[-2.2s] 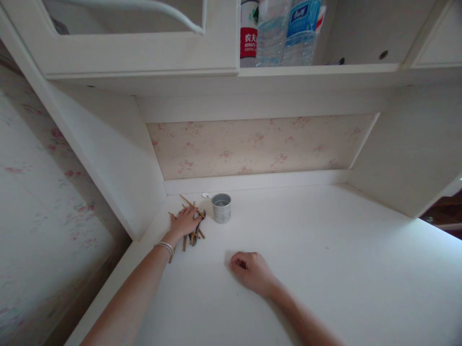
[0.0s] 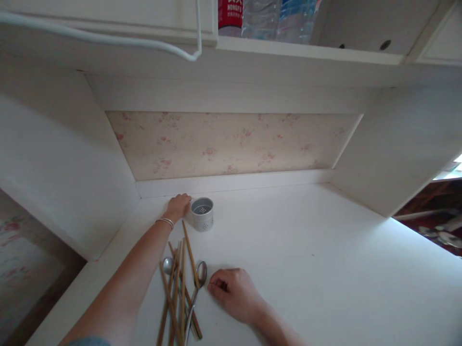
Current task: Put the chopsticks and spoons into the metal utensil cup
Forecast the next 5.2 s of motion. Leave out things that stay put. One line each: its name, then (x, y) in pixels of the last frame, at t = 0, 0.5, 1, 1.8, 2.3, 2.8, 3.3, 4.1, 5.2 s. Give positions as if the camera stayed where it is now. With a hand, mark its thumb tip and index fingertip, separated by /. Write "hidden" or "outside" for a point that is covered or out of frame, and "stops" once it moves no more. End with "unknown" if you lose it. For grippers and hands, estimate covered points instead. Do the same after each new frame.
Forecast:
metal utensil cup: (202, 213) (202, 213) (202, 213) (218, 218) (238, 261) (239, 265) stops
white ceramic spoon: hidden hidden (169, 268) (173, 286) stops
wooden chopstick: (191, 253) (191, 253) (191, 253) (191, 253) (191, 253) (191, 253) (191, 253) (186, 224) (243, 227)
left hand: (190, 204)/(192, 203) (161, 207)/(164, 207) (154, 271)/(160, 269) (159, 281)/(167, 273) (159, 274)/(164, 267) (160, 275)/(164, 268) (161, 276)/(166, 269) (163, 279)/(166, 269) (165, 280)/(168, 270)
right hand: (213, 286)/(210, 290) (212, 286)/(208, 286) (206, 243)/(209, 224) (225, 229)/(224, 225) (248, 277)/(244, 265) (264, 279)/(268, 279) (179, 302)/(175, 298) (188, 242)/(187, 226) (244, 230)/(241, 231)

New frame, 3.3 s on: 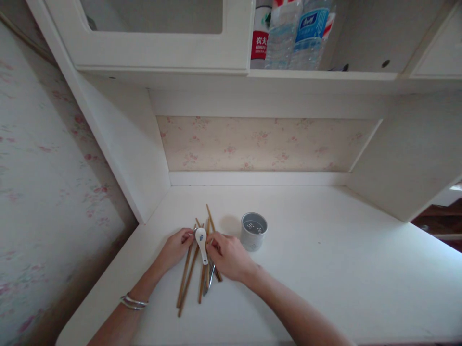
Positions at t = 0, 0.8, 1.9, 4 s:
wooden chopstick: (212, 222) (212, 202) (258, 204) (257, 207)
wooden chopstick: (188, 280) (188, 280) (188, 280) (237, 190)
left hand: (193, 235)/(196, 234) (194, 239)/(196, 233) (196, 239)/(197, 235) (244, 189)/(243, 192)
right hand: (211, 245)/(207, 244) (214, 215)/(212, 205) (258, 207)/(256, 209) (247, 243)/(258, 216)

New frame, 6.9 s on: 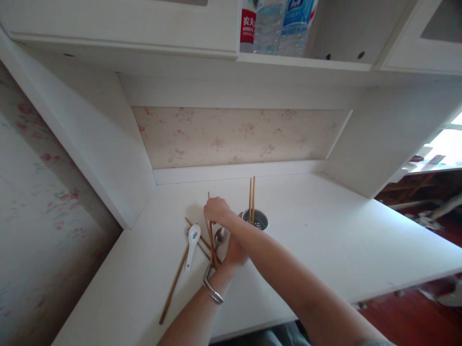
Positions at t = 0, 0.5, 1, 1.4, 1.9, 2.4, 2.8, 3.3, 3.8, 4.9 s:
wooden chopstick: (212, 233) (251, 176) (256, 198) (256, 202) (256, 203) (255, 204) (254, 204) (252, 205) (252, 205) hidden
left hand: (255, 230)/(249, 216) (267, 235)/(252, 215) (269, 235)/(252, 213) (270, 238)/(254, 214) (270, 239)/(256, 215) (272, 239)/(258, 215) (273, 240)/(258, 215) (272, 239)/(257, 216) (270, 241)/(258, 216) (219, 224)/(212, 227)
right hand: (205, 213)/(208, 210) (254, 156)/(248, 162) (256, 189)/(254, 199) (257, 194)/(255, 205) (257, 201)/(254, 210) (259, 204)/(256, 210) (257, 203)/(253, 208) (256, 204)/(250, 208) (259, 206)/(250, 213) (259, 240)/(257, 215)

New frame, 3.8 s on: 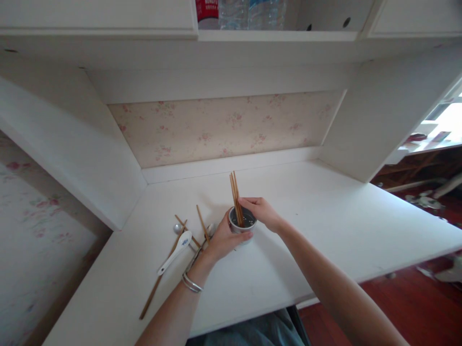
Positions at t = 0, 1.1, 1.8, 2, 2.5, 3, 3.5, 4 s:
wooden chopstick: (204, 226) (206, 235) (221, 182) (232, 179) (240, 196) stops
left hand: (253, 235)/(242, 210) (206, 220)/(200, 223) (221, 168)/(220, 172) (233, 167)/(231, 167) (242, 193)/(242, 195) (242, 193)/(239, 203) (244, 195)/(245, 200) (252, 223)/(243, 198)
right hand: (240, 200)/(234, 207) (241, 234)/(241, 208) (241, 235)/(240, 210) (241, 235)/(240, 210) (242, 234)/(241, 209) (241, 234)/(241, 209) (241, 235)/(240, 209) (244, 236)/(239, 211)

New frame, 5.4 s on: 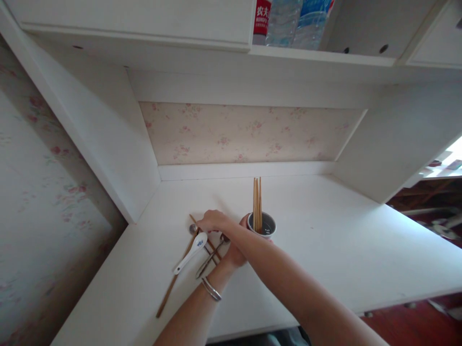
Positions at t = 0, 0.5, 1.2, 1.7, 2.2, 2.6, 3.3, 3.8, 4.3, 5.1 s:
wooden chopstick: (177, 273) (179, 270) (216, 186) (281, 195) (265, 203) (264, 203) hidden hidden hidden hidden
wooden chopstick: (209, 241) (209, 241) (209, 241) (209, 241) (209, 241) (209, 241) (209, 241) (215, 241) (225, 207) (251, 189)
right hand: (198, 230)/(203, 229) (197, 225)/(203, 223) (233, 156)/(228, 160) (287, 168)/(282, 174) (268, 185)/(263, 188) (268, 196)/(262, 195) (266, 228)/(263, 212) stops

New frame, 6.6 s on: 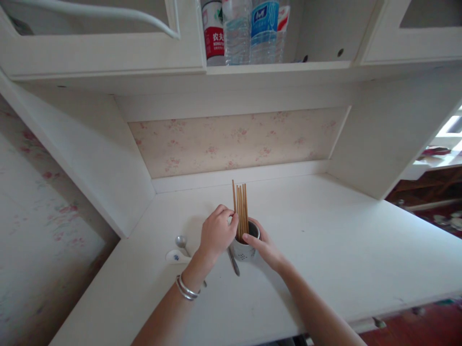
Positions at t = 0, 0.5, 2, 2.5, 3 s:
large metal spoon: (232, 259) (232, 259) hidden (208, 240) (232, 202)

